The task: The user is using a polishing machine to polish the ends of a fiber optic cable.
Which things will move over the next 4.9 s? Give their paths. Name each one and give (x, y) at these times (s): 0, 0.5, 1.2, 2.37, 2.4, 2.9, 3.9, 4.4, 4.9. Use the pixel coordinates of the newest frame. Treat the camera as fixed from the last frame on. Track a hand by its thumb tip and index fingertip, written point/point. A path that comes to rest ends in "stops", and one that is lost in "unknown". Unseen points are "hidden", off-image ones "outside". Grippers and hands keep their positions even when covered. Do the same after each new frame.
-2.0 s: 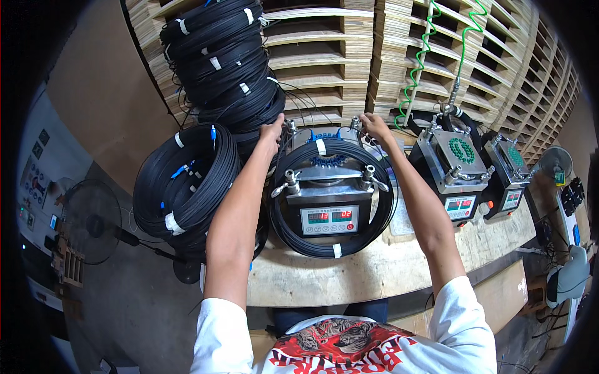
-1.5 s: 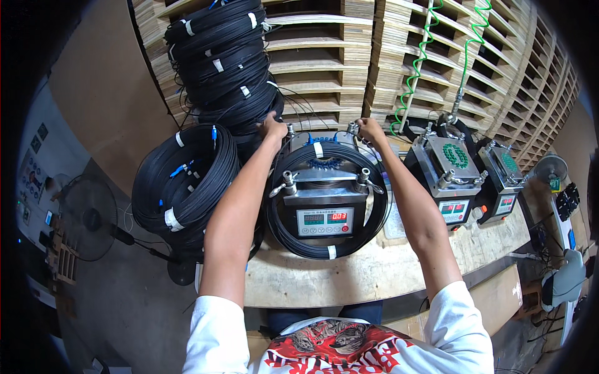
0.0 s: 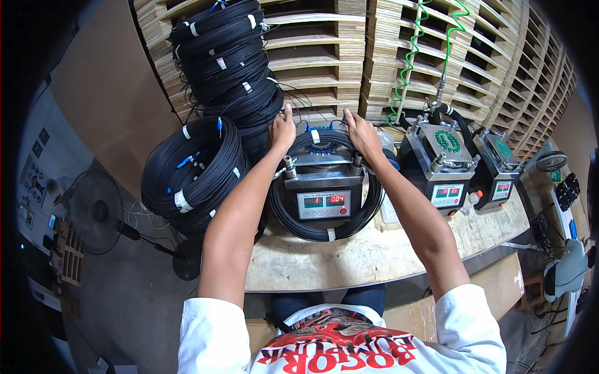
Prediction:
left hand: (293, 104)/(291, 116) (299, 102)/(289, 105) (297, 103)/(283, 104) (300, 109)/(287, 106) (301, 111)/(288, 108) (300, 101)/(292, 105) (300, 105)/(285, 106) stops

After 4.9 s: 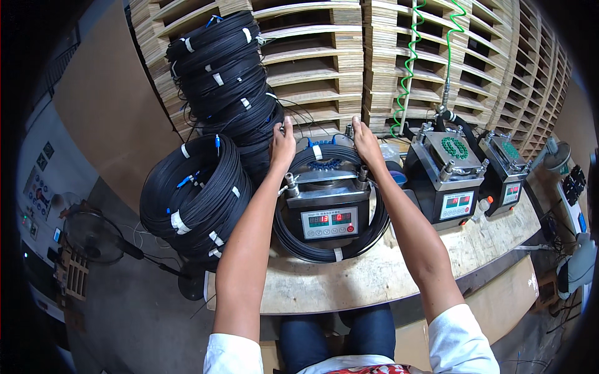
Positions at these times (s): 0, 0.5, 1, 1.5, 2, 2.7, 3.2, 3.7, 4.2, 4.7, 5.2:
right hand: (357, 117)/(357, 128) (362, 116)/(359, 121) (358, 117)/(357, 120) (357, 118)/(357, 121) (357, 116)/(357, 115) (357, 116)/(362, 113) (354, 119)/(358, 117) (355, 118)/(357, 122) stops

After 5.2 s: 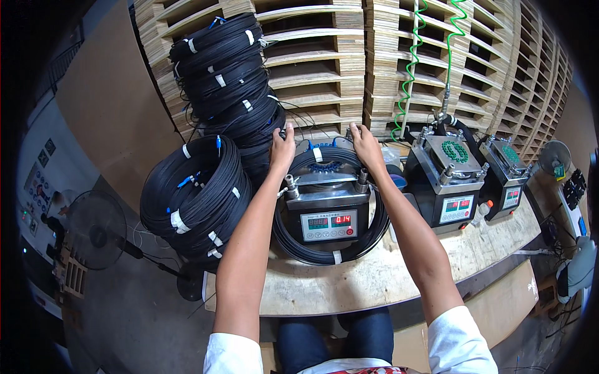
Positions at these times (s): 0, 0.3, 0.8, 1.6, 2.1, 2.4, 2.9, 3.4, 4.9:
left hand: (292, 122)/(278, 127) (293, 123)/(278, 128) (294, 123)/(280, 129) (295, 123)/(281, 129) (300, 124)/(279, 127) (301, 124)/(281, 126) (303, 125)/(280, 125) stops

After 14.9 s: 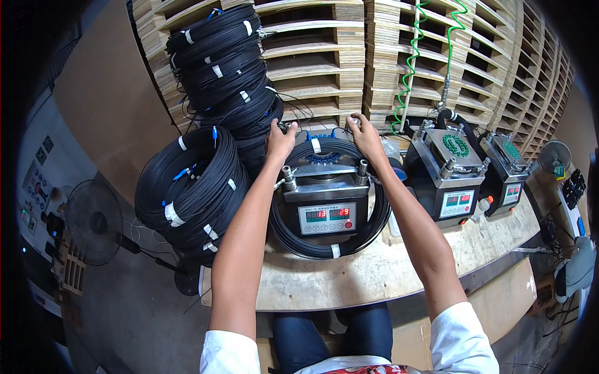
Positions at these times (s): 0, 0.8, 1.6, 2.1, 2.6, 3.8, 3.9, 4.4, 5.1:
metal clamp post with lever: (285, 127) (283, 126) (283, 128) (277, 130) (284, 127) (284, 131) (284, 131) (299, 134) (297, 134)
left hand: (298, 120)/(279, 120) (297, 120)/(279, 120) (295, 121)/(281, 122) (288, 123)/(281, 125) (292, 126)/(284, 124) (289, 126)/(277, 121) (287, 125)/(273, 121) (288, 120)/(284, 124) (289, 118)/(294, 123)
right hand: (350, 118)/(356, 117) (351, 117)/(359, 116) (354, 117)/(355, 116) (351, 114)/(355, 127) (353, 115)/(353, 120) (350, 112)/(346, 103) (351, 119)/(350, 107) (358, 130)/(360, 117) (358, 131)/(358, 118)

